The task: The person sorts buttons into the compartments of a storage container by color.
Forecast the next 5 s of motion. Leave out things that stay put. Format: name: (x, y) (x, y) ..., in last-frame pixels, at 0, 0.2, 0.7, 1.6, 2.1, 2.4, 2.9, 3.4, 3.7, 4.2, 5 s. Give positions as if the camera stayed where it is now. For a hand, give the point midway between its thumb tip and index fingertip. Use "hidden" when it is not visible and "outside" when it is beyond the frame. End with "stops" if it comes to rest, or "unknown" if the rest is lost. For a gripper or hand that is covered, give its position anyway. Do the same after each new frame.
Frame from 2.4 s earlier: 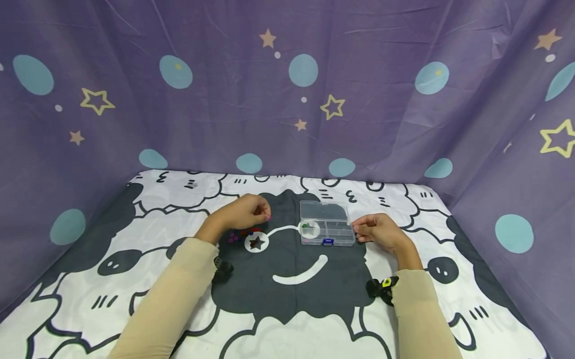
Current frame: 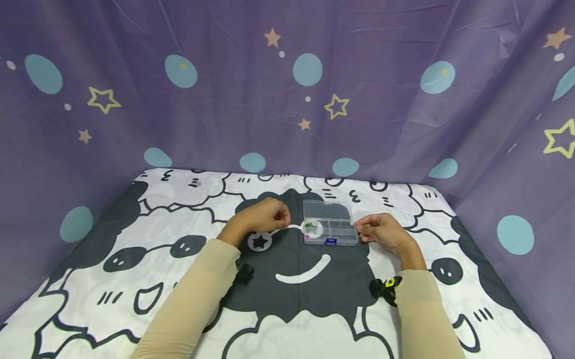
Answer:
pink button: (238, 235) (238, 235) (238, 235) (238, 235) (235, 233) (234, 232) (240, 222) (255, 213) (269, 213) (292, 218) (307, 230)
left hand: (281, 225) (271, 225) (246, 224) (226, 234) (225, 234) (224, 234) (232, 224) (248, 214) (262, 215) (285, 219) (301, 229)

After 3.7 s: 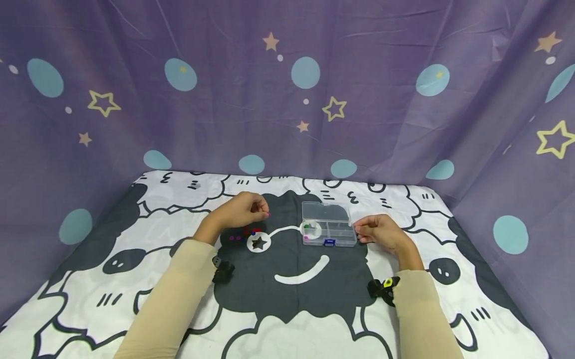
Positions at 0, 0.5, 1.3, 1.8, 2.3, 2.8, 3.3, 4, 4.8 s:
pink button: (268, 214) (291, 219) (306, 231) (308, 236) stops
left hand: (261, 216) (284, 220) (300, 230) (300, 228) (287, 224) (262, 223) (239, 226) (224, 237) (218, 237)

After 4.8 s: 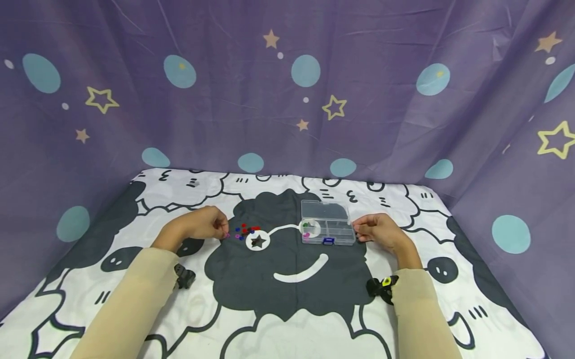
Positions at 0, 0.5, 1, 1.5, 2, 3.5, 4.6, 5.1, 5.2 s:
pink button: (226, 234) (232, 227) (244, 221) (265, 216) (285, 218) (305, 235) hidden hidden hidden
left hand: (217, 236) (222, 229) (237, 222) (257, 219) (278, 220) (296, 227) (248, 226) (236, 230) (235, 231)

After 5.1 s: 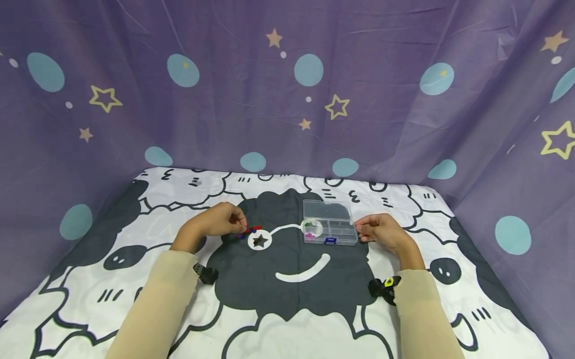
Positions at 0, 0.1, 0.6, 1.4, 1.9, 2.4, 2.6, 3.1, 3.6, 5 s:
pink button: (240, 234) (240, 234) (240, 234) (239, 234) (238, 233) (243, 228) (246, 226) (255, 219) (275, 216) (308, 232)
left hand: (238, 229) (237, 230) (233, 234) (230, 235) (228, 235) (235, 228) (238, 226) (249, 220) (268, 217) (300, 228)

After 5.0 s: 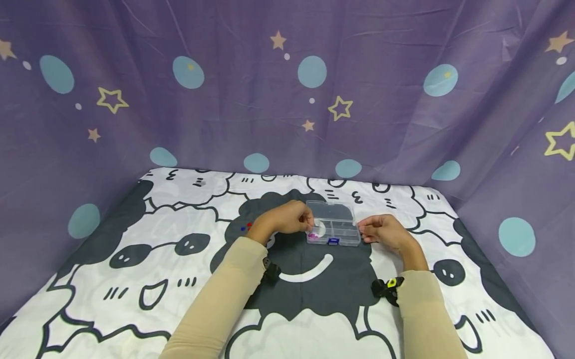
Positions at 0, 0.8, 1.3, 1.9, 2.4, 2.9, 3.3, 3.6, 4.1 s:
dark blue button: (243, 228) (243, 228) (243, 228) (243, 228) (242, 228) (242, 227) (251, 221) (262, 218) (277, 215)
left hand: (303, 228) (274, 221) (251, 220) (235, 227) (234, 229) (234, 228) (243, 223) (254, 219) (268, 216)

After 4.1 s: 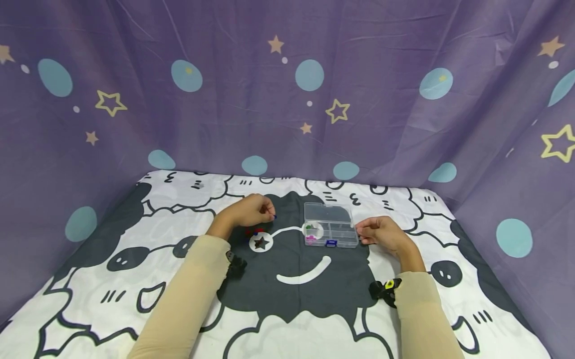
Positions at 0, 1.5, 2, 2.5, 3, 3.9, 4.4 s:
dark blue button: (275, 216) (317, 220) (320, 227) stops
left hand: (267, 218) (310, 222) (313, 220) (299, 216) (278, 220) (248, 230) (247, 232)

